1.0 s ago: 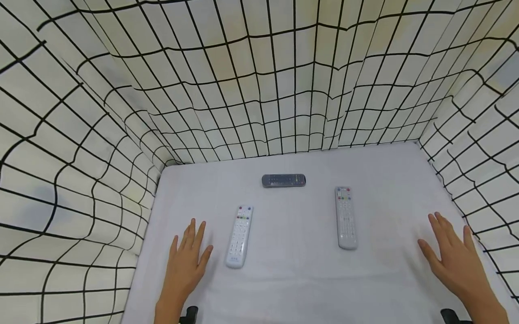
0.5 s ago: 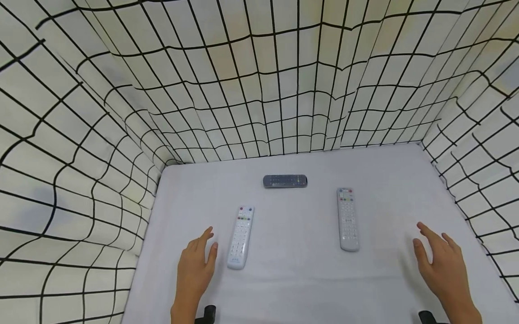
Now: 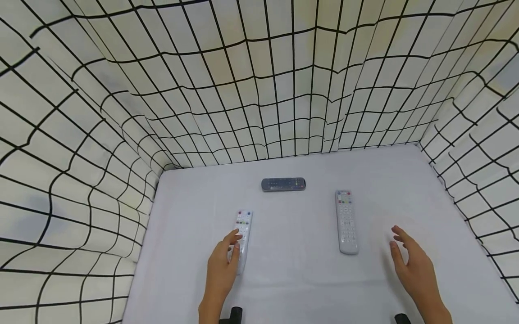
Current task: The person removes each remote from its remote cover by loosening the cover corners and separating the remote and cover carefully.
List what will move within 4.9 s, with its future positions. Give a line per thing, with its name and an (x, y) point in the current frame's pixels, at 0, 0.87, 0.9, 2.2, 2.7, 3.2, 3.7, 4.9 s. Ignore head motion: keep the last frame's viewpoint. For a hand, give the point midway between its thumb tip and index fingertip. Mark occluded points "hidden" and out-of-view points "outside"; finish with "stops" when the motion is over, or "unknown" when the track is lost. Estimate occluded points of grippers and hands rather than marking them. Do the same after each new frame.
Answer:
light gray remote in translucent cover: (346, 221) (346, 221) (346, 221) (346, 221) (346, 222) (340, 225) (322, 228) (317, 237)
left hand: (230, 236) (291, 234) (293, 234) (324, 226) (326, 228) (321, 224) (302, 215) (302, 217)
right hand: (381, 232) (349, 235) (349, 235) (338, 236) (338, 236) (334, 237) (322, 242) (313, 248)

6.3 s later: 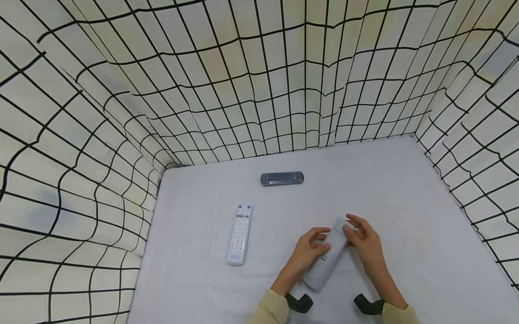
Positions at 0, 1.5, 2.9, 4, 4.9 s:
light gray remote in translucent cover: (328, 253) (331, 247) (324, 234) (315, 220) (310, 229)
left hand: (320, 236) (319, 240) (310, 228) (299, 221) (306, 227)
right hand: (334, 220) (331, 223) (321, 231) (316, 234) (321, 236)

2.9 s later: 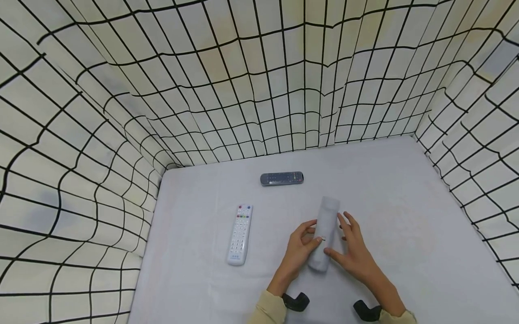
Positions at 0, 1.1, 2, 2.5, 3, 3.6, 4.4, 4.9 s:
light gray remote in translucent cover: (324, 234) (315, 220) (310, 229) (316, 234) (324, 236) (325, 238) (325, 253) (325, 251)
left hand: (310, 228) (298, 221) (306, 227) (307, 233) (309, 236) (314, 236) (319, 235) (315, 229)
right hand: (321, 231) (316, 234) (321, 236) (326, 231) (330, 227) (333, 225) (332, 227) (327, 222)

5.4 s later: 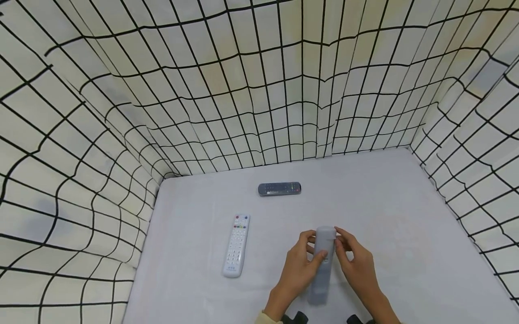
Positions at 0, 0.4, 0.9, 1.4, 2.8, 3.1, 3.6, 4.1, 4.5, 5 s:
light gray remote in translucent cover: (322, 265) (323, 266) (325, 269) (350, 257) (324, 265) (323, 268) (322, 271) (322, 273) (320, 273) (318, 277)
left hand: (312, 240) (314, 244) (314, 243) (314, 242) (317, 246) (317, 248) (316, 251) (318, 253) (316, 253) (314, 260)
right hand: (324, 235) (328, 239) (333, 235) (352, 225) (317, 235) (319, 236) (320, 235) (326, 236) (325, 238) (320, 243)

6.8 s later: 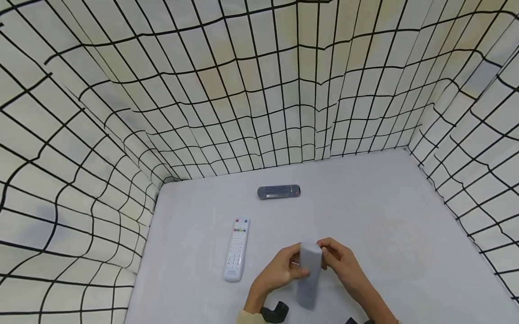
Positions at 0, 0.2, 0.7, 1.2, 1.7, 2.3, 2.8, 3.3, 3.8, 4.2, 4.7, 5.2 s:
light gray remote in translucent cover: (309, 274) (309, 273) (312, 270) (314, 254) (314, 253) (314, 253) (315, 252) (315, 250) (311, 254) (309, 258) (310, 255) (312, 248)
left hand: (303, 261) (303, 256) (305, 253) (305, 248) (304, 245) (299, 240) (301, 240) (297, 235) (290, 238) stops

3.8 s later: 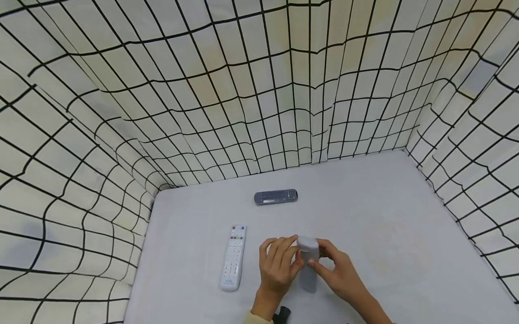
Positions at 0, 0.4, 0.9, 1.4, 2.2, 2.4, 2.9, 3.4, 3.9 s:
light gray remote in translucent cover: (308, 263) (306, 267) (307, 264) (309, 256) (314, 258) (315, 258) (318, 259) (319, 267) (323, 270)
left hand: (286, 247) (282, 246) (280, 246) (284, 246) (291, 246) (292, 247) (297, 244) (303, 253) (304, 251)
right hand: (298, 251) (295, 253) (296, 255) (301, 257) (311, 245) (311, 246) stops

